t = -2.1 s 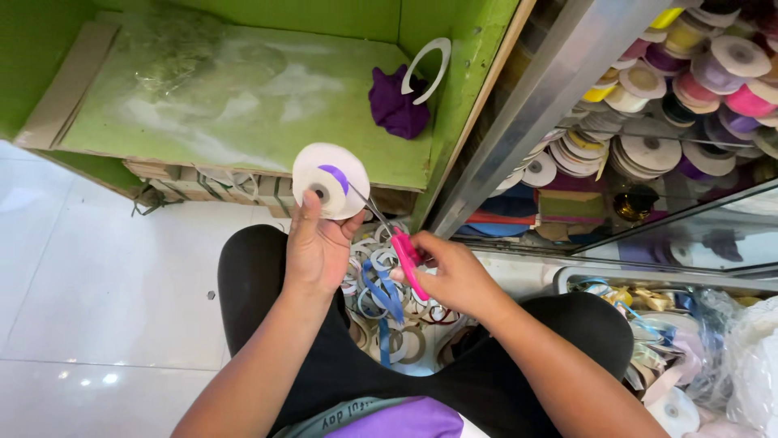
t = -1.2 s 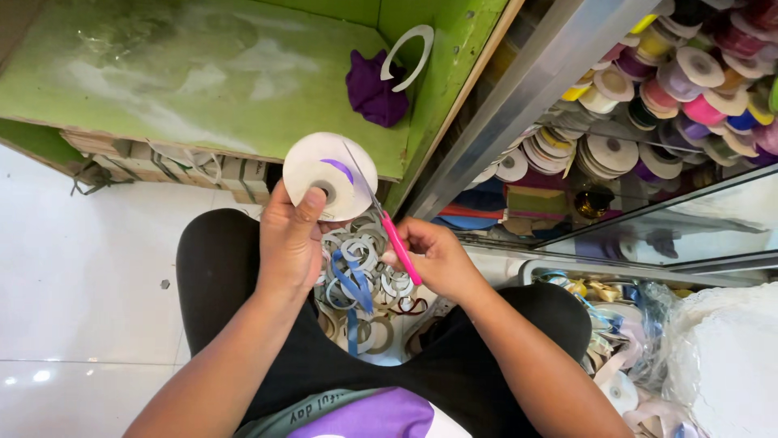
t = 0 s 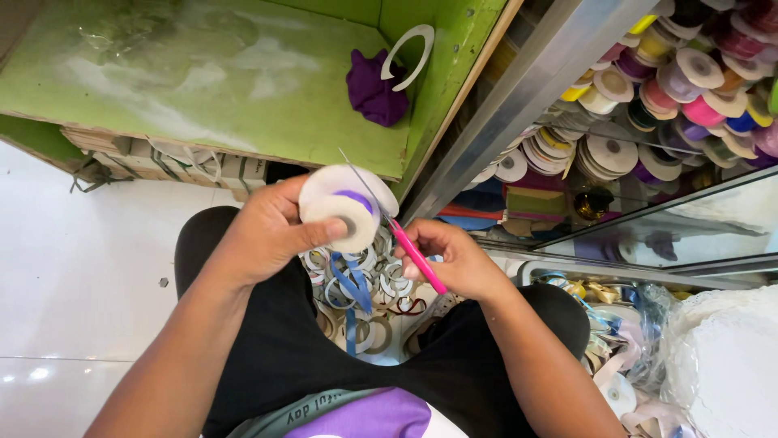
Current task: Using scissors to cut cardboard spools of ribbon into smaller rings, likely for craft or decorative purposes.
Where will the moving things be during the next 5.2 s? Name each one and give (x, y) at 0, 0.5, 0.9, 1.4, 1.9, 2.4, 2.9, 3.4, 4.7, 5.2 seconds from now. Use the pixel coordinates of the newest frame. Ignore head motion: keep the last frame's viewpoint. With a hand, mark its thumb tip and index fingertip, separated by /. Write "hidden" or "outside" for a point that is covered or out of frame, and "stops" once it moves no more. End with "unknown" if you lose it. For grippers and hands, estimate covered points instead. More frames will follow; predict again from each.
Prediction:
pink-handled scissors: (393, 225) (399, 235) (405, 233) (411, 224) (415, 228) (419, 241) (421, 218) (423, 220) (411, 225) (406, 226)
cardboard spool of purple ribbon: (348, 207) (353, 224) (357, 220) (368, 208) (373, 218) (374, 239) (377, 199) (377, 207) (368, 206) (365, 211)
left hand: (348, 232)/(351, 196) (353, 249)/(365, 218) (352, 255)/(362, 203) (376, 238)/(372, 195) (376, 255)/(381, 215) (373, 274)/(383, 245) (373, 222)/(389, 183) (387, 221)/(390, 190) (380, 227)/(374, 197) (381, 233)/(380, 205)
right hand: (400, 275)/(401, 257) (406, 288)/(408, 263) (410, 281)/(414, 260) (411, 282)/(411, 250) (420, 284)/(417, 251) (424, 297)/(431, 256) (410, 263)/(423, 240) (419, 268)/(434, 247) (408, 278)/(413, 247) (403, 281)/(412, 254)

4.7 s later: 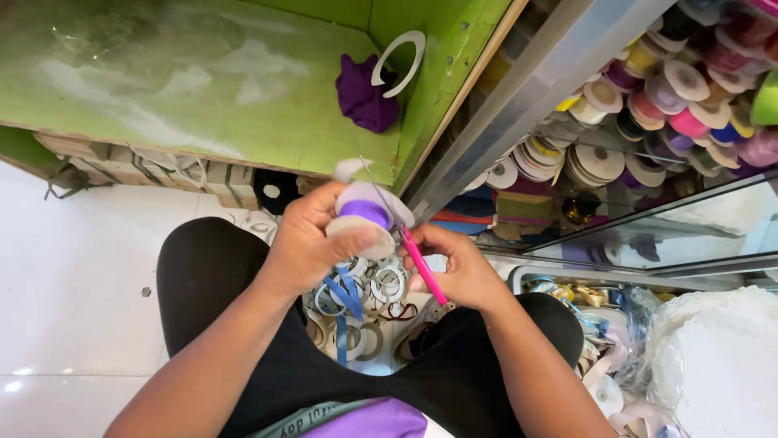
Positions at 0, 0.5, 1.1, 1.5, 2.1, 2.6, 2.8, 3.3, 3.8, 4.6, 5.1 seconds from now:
pink-handled scissors: (406, 236) (402, 237) (406, 228) (404, 226) (405, 236) (407, 240) (408, 239) (412, 216) (396, 229) (399, 237) (396, 245)
cardboard spool of purple ribbon: (363, 219) (361, 224) (364, 208) (364, 214) (356, 227) (346, 221) (345, 219) (362, 224) (346, 227) (352, 235) (347, 245)
left hand: (376, 241)/(369, 210) (378, 247)/(376, 217) (370, 219)/(372, 188) (383, 231)/(375, 203) (378, 252)/(374, 223) (365, 264)/(355, 235) (362, 260)/(354, 233) (375, 249)/(373, 195) (360, 246)/(364, 207) (359, 261)/(366, 224) (355, 274)/(367, 240)
right hand: (404, 290)/(408, 258) (400, 294)/(408, 265) (398, 276)/(407, 254) (400, 284)/(406, 256) (401, 289)/(416, 267) (403, 283)/(423, 266) (406, 279)/(425, 264) (399, 262)/(401, 238) (398, 279)/(410, 236) (398, 281)/(422, 253) (396, 293)/(419, 255)

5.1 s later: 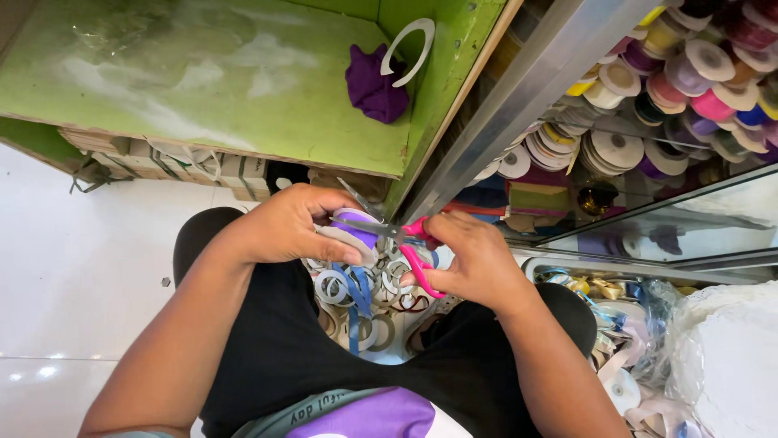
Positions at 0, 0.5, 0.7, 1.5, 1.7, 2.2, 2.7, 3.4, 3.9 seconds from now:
pink-handled scissors: (401, 234) (405, 236) (406, 234) (438, 186) (434, 187) (383, 218) (381, 216) (368, 180) (370, 183)
cardboard spool of purple ribbon: (351, 234) (343, 235) (344, 228) (381, 222) (379, 225) (331, 209) (332, 192) (319, 165) (324, 177)
left hand: (359, 262)/(371, 228) (348, 273)/(363, 241) (345, 266)/(367, 227) (350, 247)/(350, 183) (373, 244)/(379, 220) (333, 219)/(332, 195) (312, 195)/(336, 184) (306, 170)/(329, 160) (317, 186)/(333, 174)
right hand: (401, 281)/(424, 244) (405, 267)/(427, 245) (410, 261)/(427, 249) (399, 233)/(403, 206) (398, 239)/(403, 209) (378, 263)/(387, 224) (373, 262)/(388, 220) (366, 226)/(389, 203) (367, 226)/(392, 195)

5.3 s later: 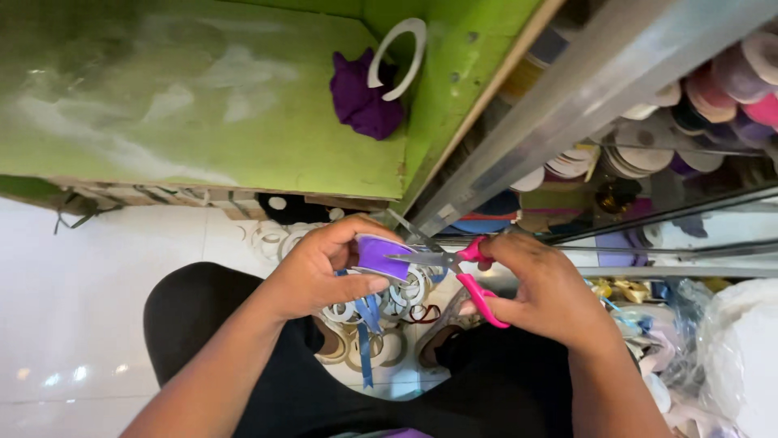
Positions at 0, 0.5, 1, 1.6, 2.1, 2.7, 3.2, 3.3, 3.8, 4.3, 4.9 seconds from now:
pink-handled scissors: (453, 260) (450, 254) (444, 249) (444, 249) (443, 254) (440, 267) (434, 242) (436, 243) (441, 252) (441, 263) (431, 248)
cardboard spool of purple ribbon: (383, 257) (396, 256) (400, 261) (396, 254) (396, 257) (388, 270) (386, 237) (390, 240) (381, 249) (382, 264) (373, 241)
left hand: (387, 286)/(395, 243) (402, 286)/(406, 255) (402, 291)/(411, 252) (401, 282)/(406, 251) (404, 283)/(410, 253) (390, 295)/(402, 269) (381, 255)/(397, 221) (387, 259)/(399, 221) (373, 274)/(383, 233) (376, 285)/(390, 250) (373, 252)/(388, 213)
right hand: (465, 306)/(474, 261) (463, 300)/(473, 253) (452, 299)/(464, 250) (455, 292)/(462, 259) (452, 304)/(468, 262) (460, 302)/(469, 267) (441, 284)/(453, 253) (435, 297)/(451, 251) (446, 298)/(460, 264) (453, 308)/(464, 273) (438, 285)/(451, 260)

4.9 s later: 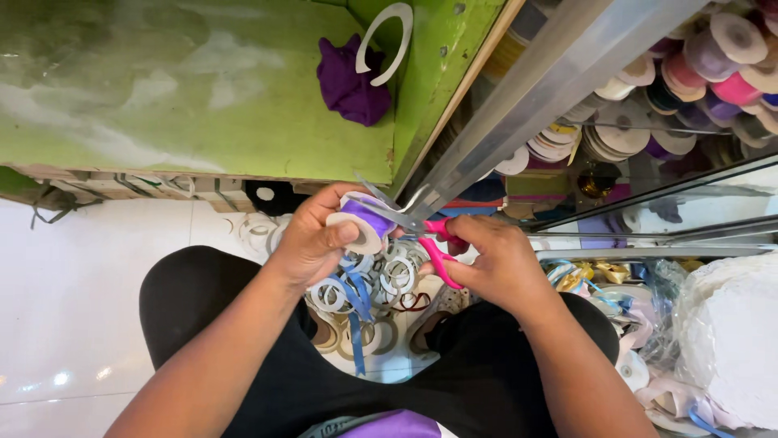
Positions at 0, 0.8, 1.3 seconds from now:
cardboard spool of purple ribbon: (363, 221) (365, 243) (372, 223)
left hand: (364, 232)/(378, 194) (369, 268)/(370, 230) (368, 243)/(379, 207)
right hand: (428, 265)/(440, 241) (430, 282)/(438, 252) (426, 271)/(444, 236)

